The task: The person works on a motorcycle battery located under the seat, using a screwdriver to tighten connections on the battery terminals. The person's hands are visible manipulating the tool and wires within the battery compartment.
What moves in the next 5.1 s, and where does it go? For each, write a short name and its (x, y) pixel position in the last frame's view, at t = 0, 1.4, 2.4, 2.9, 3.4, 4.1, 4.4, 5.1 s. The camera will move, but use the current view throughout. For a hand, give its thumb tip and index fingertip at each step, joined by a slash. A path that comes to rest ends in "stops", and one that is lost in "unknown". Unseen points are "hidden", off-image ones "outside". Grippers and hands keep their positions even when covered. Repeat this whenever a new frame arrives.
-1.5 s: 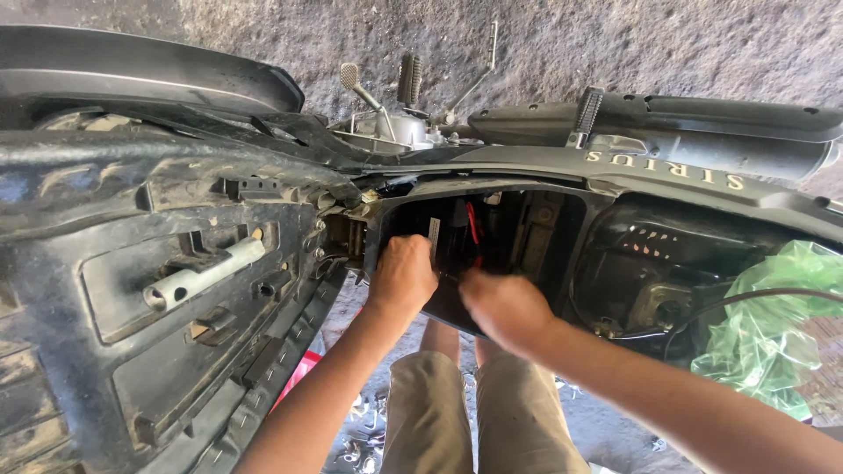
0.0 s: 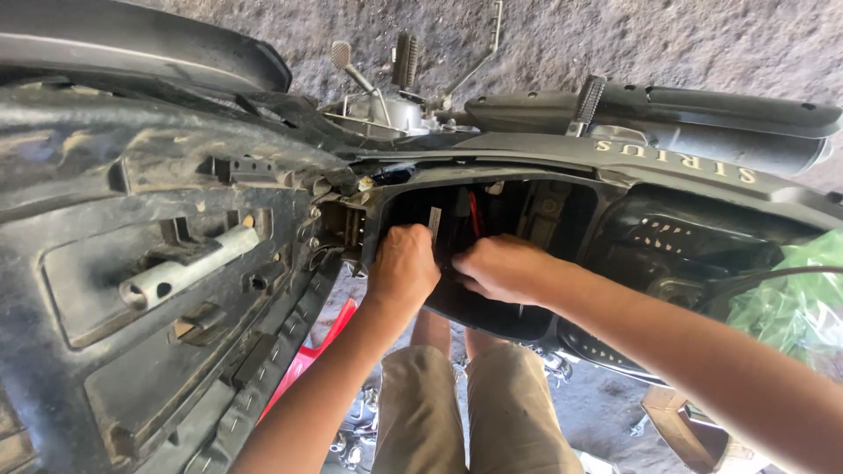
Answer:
metal T-handle screwdriver: (472, 278) hidden (479, 293) (454, 278) (464, 280) (481, 288) (471, 287) (459, 278)
left hand: (424, 253)/(424, 254) (432, 245)/(402, 206) (440, 236)/(417, 208) (458, 317)/(456, 311) (482, 318)/(480, 313) (483, 315)/(481, 309) (480, 307)/(479, 301) (393, 311)/(383, 279)
right hand: (468, 285)/(467, 274) (455, 282)/(456, 281) (442, 269)/(443, 277) (460, 246)/(459, 260) (454, 260)/(456, 258) (499, 289)/(499, 272) (499, 334)/(480, 287) (502, 299)/(490, 284)

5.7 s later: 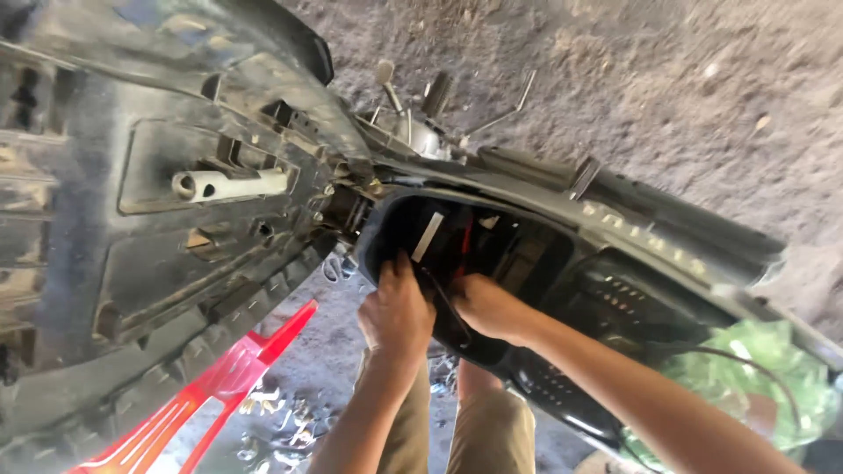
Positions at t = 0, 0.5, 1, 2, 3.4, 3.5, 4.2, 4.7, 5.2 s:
metal T-handle screwdriver: (445, 303) (457, 296) (464, 290) (454, 280) (448, 275) (449, 280) (454, 270) hidden hidden
left hand: (425, 293)/(400, 250) (431, 293)/(415, 246) (439, 284)/(424, 261) (427, 277)/(420, 257) (423, 273)/(417, 257) (425, 276)/(417, 257) (422, 269)/(422, 263) (456, 255)/(429, 244) (453, 257)/(436, 222)
right hand: (457, 299)/(452, 304) (453, 294)/(451, 301) (458, 287)/(455, 295) (459, 289)/(452, 293) (446, 305)/(457, 286) (451, 302)/(462, 293) (462, 283)/(462, 288) (466, 289)/(459, 292) (462, 288)/(459, 282)

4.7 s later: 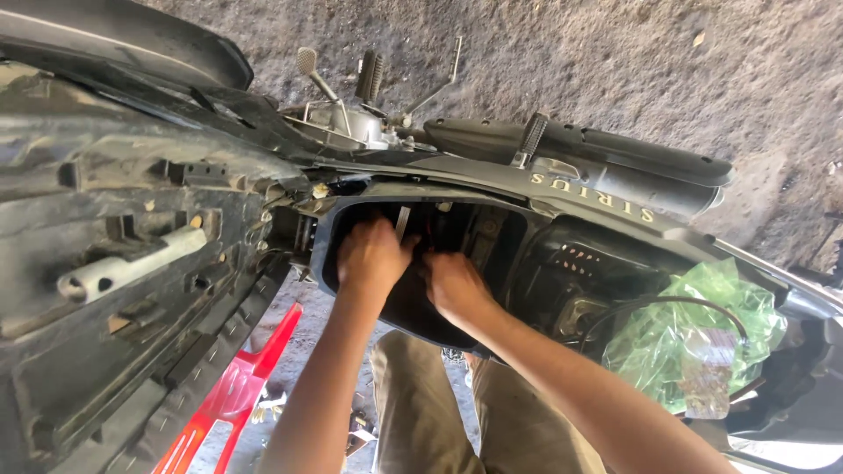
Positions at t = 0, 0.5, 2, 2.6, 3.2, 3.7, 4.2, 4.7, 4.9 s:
metal T-handle screwdriver: hidden hidden hidden (441, 280) (433, 282) (436, 287) (440, 280) (423, 286) (427, 283)
left hand: (415, 241)/(385, 235) (414, 242)/(389, 210) (423, 239)/(379, 204) (468, 321)/(442, 301) (471, 311)/(466, 307) (472, 309)/(466, 309) (452, 317)/(453, 312) (451, 312)/(449, 303) (452, 315)/(446, 307)
right hand: (432, 274)/(426, 278) (428, 274)/(424, 268) (421, 290)/(408, 278) (428, 278)/(432, 263) (424, 281)/(425, 268) (423, 274)/(423, 269) (421, 272)/(418, 276) (468, 328)/(449, 292) (474, 329)/(464, 296)

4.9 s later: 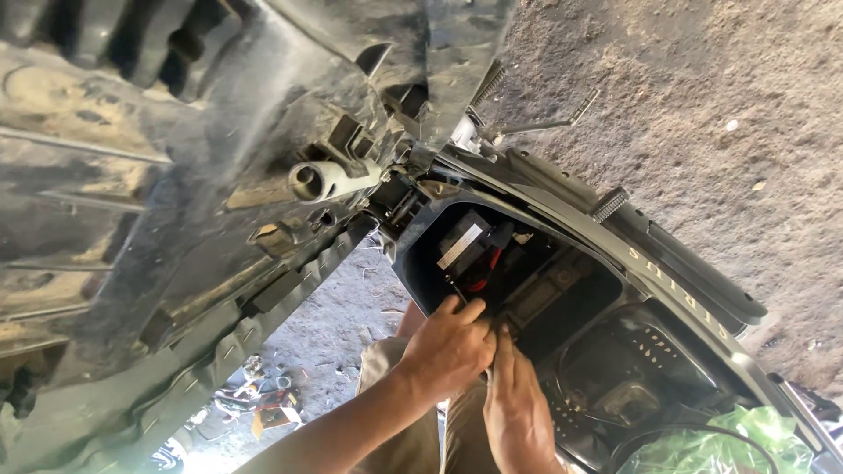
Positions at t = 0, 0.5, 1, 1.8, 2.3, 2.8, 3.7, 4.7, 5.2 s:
metal T-handle screwdriver: (469, 304) (468, 305) (467, 302) (473, 312) (480, 315) (477, 309) (463, 308) (487, 323) (478, 307)
left hand: (480, 347)/(477, 335) (479, 338)/(479, 335) (471, 328)/(474, 331) (466, 309)/(460, 284) (474, 309)/(468, 291) (471, 303)/(469, 281) (458, 289)/(454, 279) stops
right hand: (495, 369)/(503, 334) (505, 355)/(507, 337) (490, 371)/(493, 342) (489, 327)/(483, 323) (486, 335)/(489, 329) (482, 334)/(487, 320) (467, 311)/(461, 318) (539, 296)/(495, 303) (486, 324)/(483, 309)

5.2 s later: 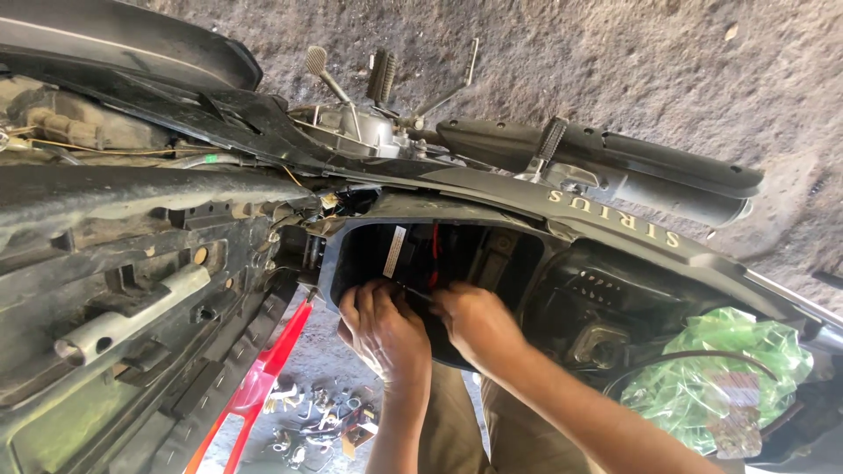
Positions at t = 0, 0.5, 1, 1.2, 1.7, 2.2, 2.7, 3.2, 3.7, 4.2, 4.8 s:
left hand: (399, 296)/(389, 286) (400, 295)/(392, 285) (402, 294)/(392, 285) (401, 293)/(392, 285) (400, 293)/(391, 279) (482, 354)/(469, 335) (460, 350)/(449, 343) (385, 255)/(382, 239) (386, 257)/(388, 227) (380, 260)/(386, 236) (378, 253)/(383, 227)
right hand: (442, 310)/(435, 298) (437, 303)/(450, 299) (458, 321)/(454, 304) (455, 317)/(456, 299) (433, 305)/(442, 310) (453, 312)/(456, 304) (436, 311)/(448, 304) (430, 292)/(432, 301) (422, 297)/(423, 300) (429, 296)/(429, 297) (422, 279)/(424, 295)

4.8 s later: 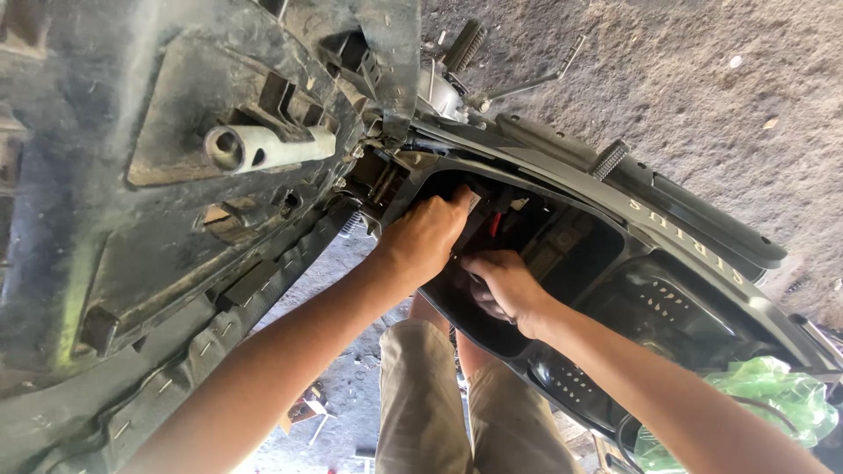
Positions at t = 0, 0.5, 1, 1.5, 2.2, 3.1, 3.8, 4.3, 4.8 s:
metal T-handle screwdriver: (477, 280) (486, 284) (496, 286) (494, 296) (477, 285) (485, 287) (475, 274) (482, 290) (470, 279)
left hand: (447, 216)/(460, 194) (456, 222)/(464, 199) (450, 257)/(441, 242) (451, 251)/(443, 238) (439, 247)/(452, 211) (444, 234)/(455, 197) (441, 232)/(447, 194) (443, 231)/(451, 194) (443, 230)/(455, 192)
right hand: (467, 262)/(461, 278) (476, 264)/(471, 277) (514, 245)/(501, 256) (514, 287)/(503, 286) (488, 298)/(490, 296) (472, 268)/(467, 285) (486, 283)/(490, 281) (474, 285)/(469, 279) (474, 292)/(468, 267)

